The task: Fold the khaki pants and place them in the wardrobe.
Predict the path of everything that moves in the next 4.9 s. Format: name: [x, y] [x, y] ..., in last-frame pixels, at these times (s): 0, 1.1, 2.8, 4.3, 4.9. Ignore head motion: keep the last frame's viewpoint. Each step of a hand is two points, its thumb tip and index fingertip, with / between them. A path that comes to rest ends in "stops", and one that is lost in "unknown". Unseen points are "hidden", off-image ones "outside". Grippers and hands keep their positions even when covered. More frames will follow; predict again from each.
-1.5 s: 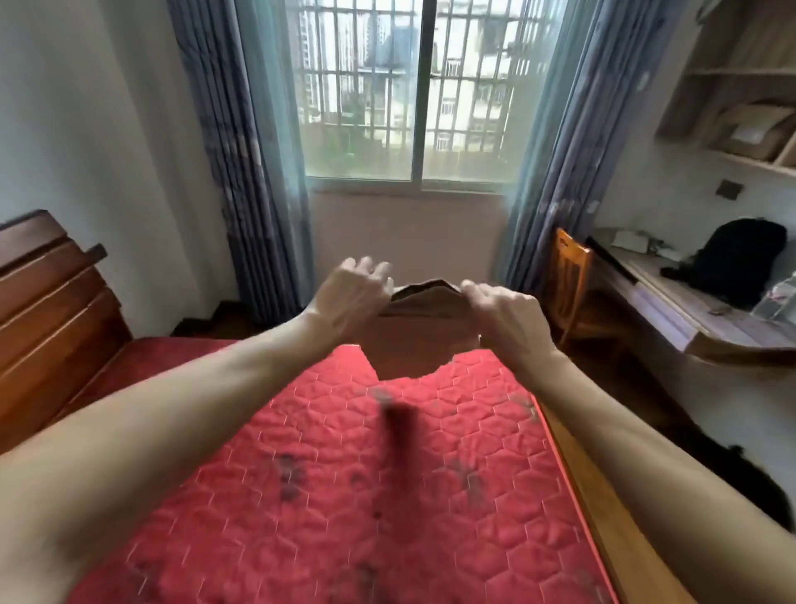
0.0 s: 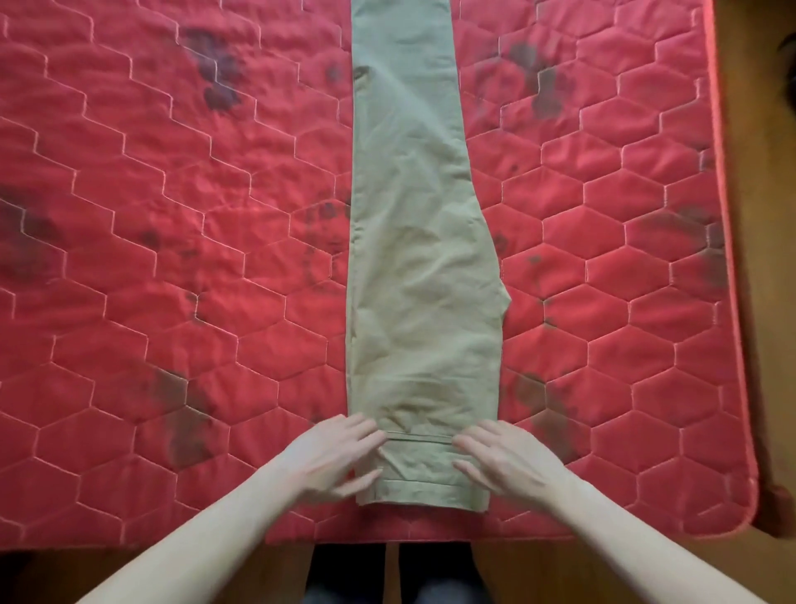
khaki pants: [417, 255] [421, 302] [419, 256] [416, 227] [417, 223]
left hand: [383, 472]/[378, 448] [382, 425]/[408, 389] [361, 373]/[360, 372] [415, 346]/[418, 298] [346, 312]/[373, 280]
right hand: [453, 458]/[459, 443] [465, 421]/[447, 375] [460, 378]/[459, 368] [428, 320]/[448, 275] [518, 336]/[479, 300]

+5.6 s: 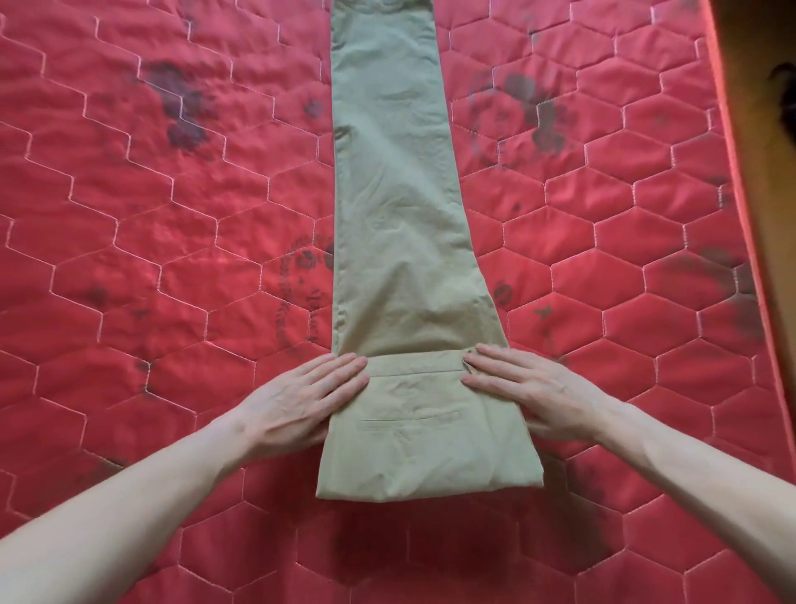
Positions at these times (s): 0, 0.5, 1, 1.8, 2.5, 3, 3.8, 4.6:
khaki pants: [410, 286] [402, 294] [401, 283] [400, 273] [408, 302] [405, 309] [392, 290] [399, 283]
left hand: [343, 415]/[362, 367] [332, 435]/[344, 431] [327, 374]/[329, 397] [371, 375]/[387, 335] [326, 386]/[357, 338] [322, 401]/[340, 361] [322, 318]/[319, 320] [385, 334]/[386, 283]
right hand: [500, 398]/[466, 367] [505, 433]/[497, 411] [501, 341]/[501, 324] [445, 363]/[437, 318] [487, 391]/[466, 329] [490, 395]/[492, 373] [472, 286]/[475, 306] [446, 283]/[454, 249]

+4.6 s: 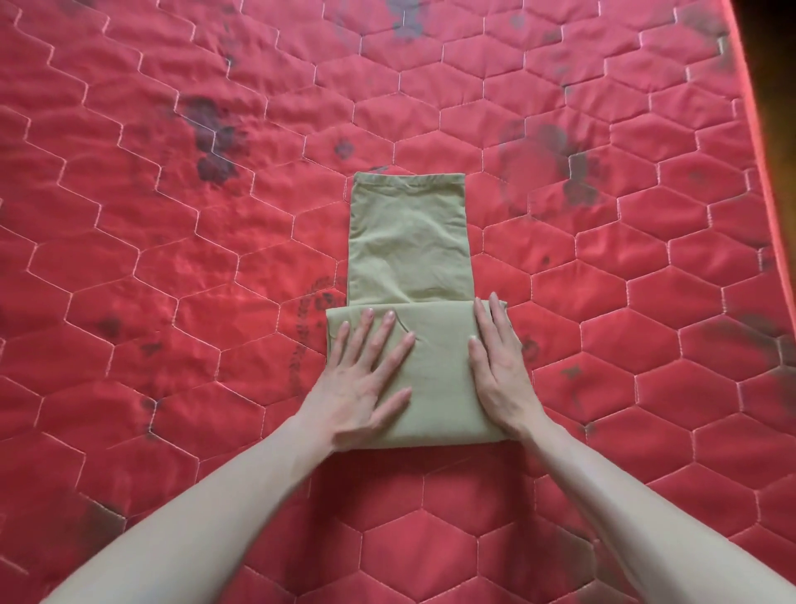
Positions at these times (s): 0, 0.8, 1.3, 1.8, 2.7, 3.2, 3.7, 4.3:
khaki pants: [420, 334] [416, 359] [413, 354] [399, 310] [394, 307] [365, 322] [339, 308] hidden
left hand: [403, 387]/[407, 333] [327, 403]/[362, 348] [328, 395]/[345, 377] [353, 299]/[310, 289] [379, 299]/[308, 307] [327, 301]/[321, 316] [180, 210]/[227, 245] unknown
right hand: [471, 337]/[480, 301] [487, 407]/[479, 344] [494, 372]/[513, 391] [476, 296]/[503, 264] [456, 272]/[468, 270] [420, 280]/[423, 285] [496, 203]/[464, 213] unknown

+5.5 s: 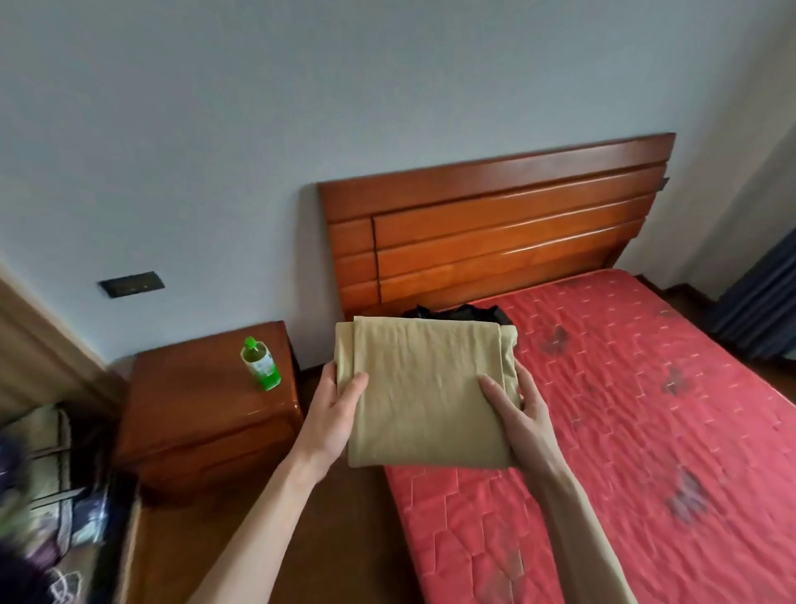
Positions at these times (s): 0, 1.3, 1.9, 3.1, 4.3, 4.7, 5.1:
khaki pants: [429, 390] [116, 293] outside outside outside outside outside
left hand: [364, 373]/[363, 358] [18, 291]/[4, 289] outside outside outside outside unknown
right hand: [484, 378]/[497, 351] [140, 244]/[141, 235] outside outside outside outside outside

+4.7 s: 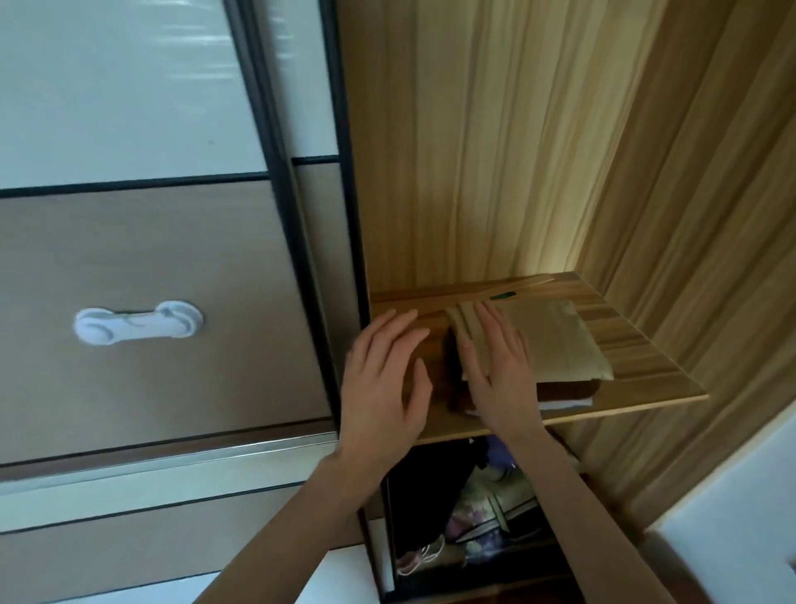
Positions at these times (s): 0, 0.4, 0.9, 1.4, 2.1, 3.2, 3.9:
sliding wardrobe door with white latch: [155, 311] [155, 311] [97, 311] [133, 311] [303, 292] [464, 277] [509, 273]
left hand: [417, 358]/[421, 328] [213, 362]/[199, 306] [140, 353]/[57, 295] [258, 350]/[165, 285] [401, 367]/[372, 287] [410, 365]/[411, 297] [453, 362]/[463, 296]
right hand: [468, 334]/[479, 304] [324, 352]/[355, 286] [185, 323]/[179, 247] [283, 320]/[302, 241] [424, 315]/[468, 242] [524, 345]/[572, 276] [582, 339]/[633, 270]

